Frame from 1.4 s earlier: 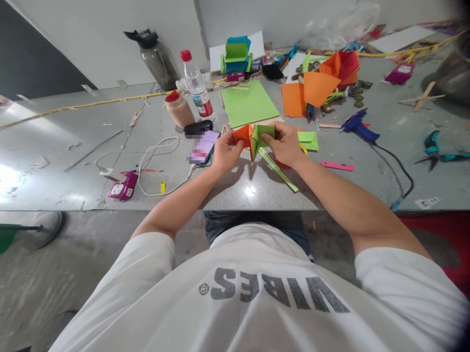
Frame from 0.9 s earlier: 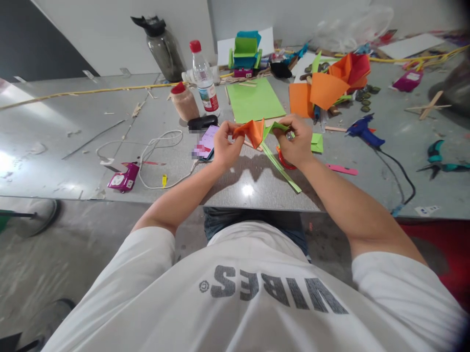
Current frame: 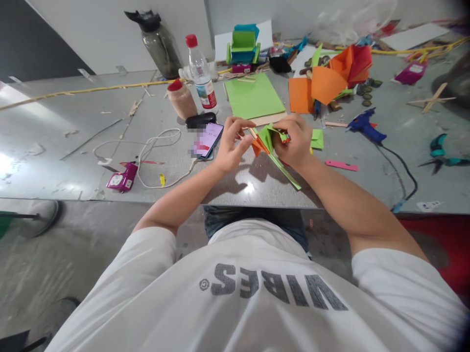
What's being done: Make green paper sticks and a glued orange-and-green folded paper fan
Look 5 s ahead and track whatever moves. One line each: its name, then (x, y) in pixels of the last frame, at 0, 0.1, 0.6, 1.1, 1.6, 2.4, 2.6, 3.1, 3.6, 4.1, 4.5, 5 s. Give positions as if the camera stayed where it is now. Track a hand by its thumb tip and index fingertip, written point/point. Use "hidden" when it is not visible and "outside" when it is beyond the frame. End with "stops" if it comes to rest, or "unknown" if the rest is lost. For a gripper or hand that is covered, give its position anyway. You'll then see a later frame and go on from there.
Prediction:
left hand: (250, 144)/(251, 127) (258, 147)/(254, 132) (264, 148)/(256, 148) (256, 139)/(254, 147) (254, 138)/(247, 142) (257, 136)/(246, 143) (244, 123)/(239, 141) (256, 137)/(249, 139) (258, 136)/(252, 143) (253, 138)/(251, 143) (259, 140)/(251, 146) (257, 142)/(251, 146)
right hand: (268, 132)/(270, 132) (267, 133)/(269, 132) (261, 139)/(263, 137) (261, 140)/(262, 139) (262, 139)/(265, 136) (264, 136)/(267, 135) (266, 134)/(269, 133) (264, 133)/(266, 134) (264, 133)/(266, 135) (267, 132)/(267, 131) (263, 134)/(264, 134) (263, 134)/(263, 134)

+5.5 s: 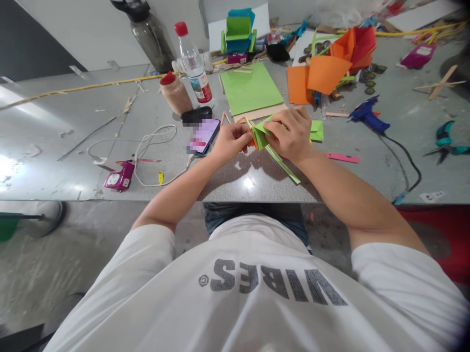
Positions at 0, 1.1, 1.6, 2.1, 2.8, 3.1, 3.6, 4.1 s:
orange-and-green folded paper fan: (259, 135) (254, 136) (252, 134) (259, 136) (260, 129) (246, 134) stops
left hand: (252, 135)/(249, 140) (243, 135)/(243, 142) (245, 115)/(242, 135) (251, 134)/(249, 127) (253, 122)/(258, 130) (247, 119)/(255, 128) (250, 131)/(257, 127) (248, 136)/(255, 127)
right hand: (260, 127)/(262, 127) (258, 132)/(257, 133) (259, 131)/(259, 132) (250, 148)/(254, 133) (257, 133)/(258, 131) (249, 154)/(249, 136) (307, 124)/(303, 122) (312, 129)/(312, 123)

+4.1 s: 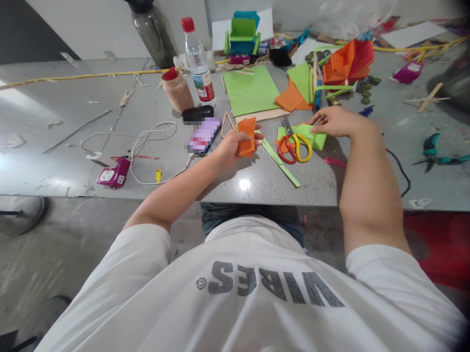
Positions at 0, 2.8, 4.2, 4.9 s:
folded green paper piece: (312, 136) (268, 134) stops
blue hot glue gun: (366, 112) (299, 126) (282, 142) (276, 151)
left hand: (251, 137)/(258, 129) (233, 110)/(258, 121) (234, 112)/(264, 122) (229, 108)/(257, 116)
right hand: (311, 134)/(312, 129) (289, 144)/(281, 138) (277, 152)/(277, 149) (266, 166)/(283, 153)

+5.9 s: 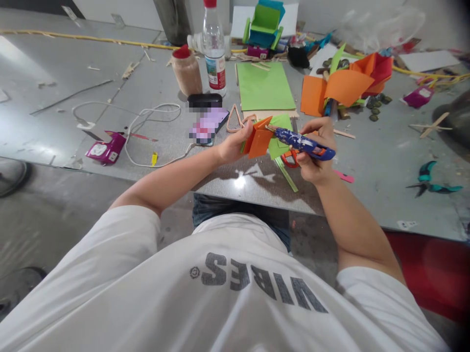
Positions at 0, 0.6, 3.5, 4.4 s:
orange-and-green folded paper fan: (258, 138) (259, 142) (251, 160) (251, 160)
folded green paper piece: (280, 137) (280, 137) (250, 90) (240, 100)
blue hot glue gun: (305, 145) (304, 146) (326, 122) (372, 159)
left hand: (251, 109)/(275, 120) (249, 113)/(277, 125) (236, 112)/(242, 90) (245, 108)/(241, 98)
right hand: (296, 159)/(292, 149) (297, 160)/(293, 154) (319, 127)/(313, 129) (356, 166)/(384, 165)

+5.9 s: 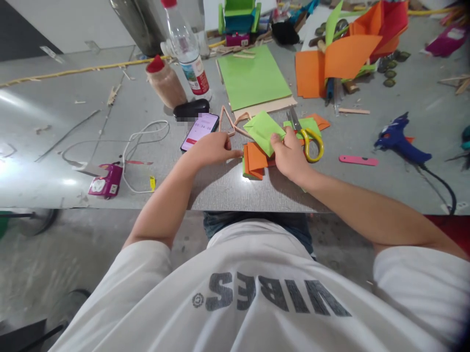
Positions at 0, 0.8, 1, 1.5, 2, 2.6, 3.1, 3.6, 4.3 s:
orange-and-green folded paper fan: (254, 160) (250, 145) (249, 131) (250, 123) (248, 123) (249, 126) (252, 125) (252, 121) (260, 142)
folded green paper piece: (264, 132) (268, 126) (282, 110) (271, 119) (263, 122) (261, 123) (262, 123) (257, 120) (261, 143)
left hand: (241, 156)/(228, 153) (241, 151)/(238, 138) (242, 142)/(239, 128) (249, 136)/(237, 132) (251, 140)/(239, 134) (253, 143)/(253, 128) (253, 143)/(257, 125) (255, 128)/(251, 121) (257, 137)/(257, 134)
right hand: (269, 131)/(273, 138) (274, 127)/(273, 131) (290, 116)/(287, 123) (281, 132)/(280, 136) (273, 138)/(270, 141) (272, 142)/(266, 145) (265, 144)/(262, 144) (265, 149)/(253, 145) (265, 135)/(269, 140)

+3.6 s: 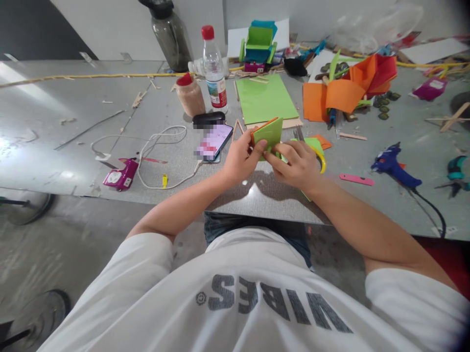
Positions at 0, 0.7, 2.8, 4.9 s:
orange-and-green folded paper fan: (266, 135) (271, 153) (262, 147) (261, 140)
folded green paper piece: (269, 135) (271, 155) (263, 144) (256, 140)
blue hot glue gun: (394, 166) (394, 166) (394, 166) (393, 147)
left hand: (268, 141)/(264, 135) (269, 149)/(268, 146) (280, 153)/(265, 137) (258, 122)/(266, 131)
right hand: (273, 161)/(262, 156) (277, 148)/(278, 153) (267, 154)/(271, 150) (374, 155)/(391, 153)

